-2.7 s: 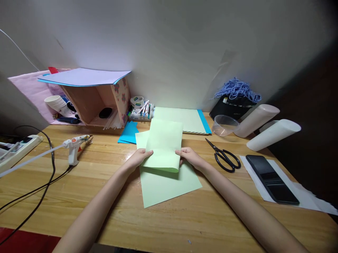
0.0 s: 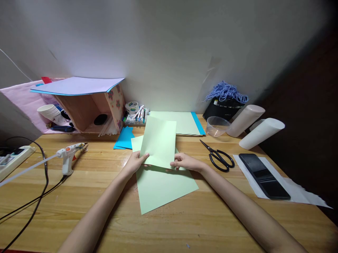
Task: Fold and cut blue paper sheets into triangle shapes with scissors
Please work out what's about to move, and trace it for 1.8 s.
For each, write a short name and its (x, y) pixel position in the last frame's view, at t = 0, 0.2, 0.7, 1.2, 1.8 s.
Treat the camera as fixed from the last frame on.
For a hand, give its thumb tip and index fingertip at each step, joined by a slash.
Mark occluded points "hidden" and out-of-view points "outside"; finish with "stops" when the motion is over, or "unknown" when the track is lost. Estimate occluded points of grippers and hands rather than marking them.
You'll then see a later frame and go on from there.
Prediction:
folded light green paper sheet: (159, 143) (161, 143) (163, 136) (161, 139) (159, 135)
left hand: (152, 154)/(150, 157) (151, 154)/(151, 155) (168, 165)/(168, 175) (163, 164)/(159, 176) (159, 159)/(156, 173)
right hand: (171, 166)/(169, 167) (170, 161)/(173, 166) (164, 161)/(170, 171) (177, 144)/(180, 154) (172, 152)/(172, 150)

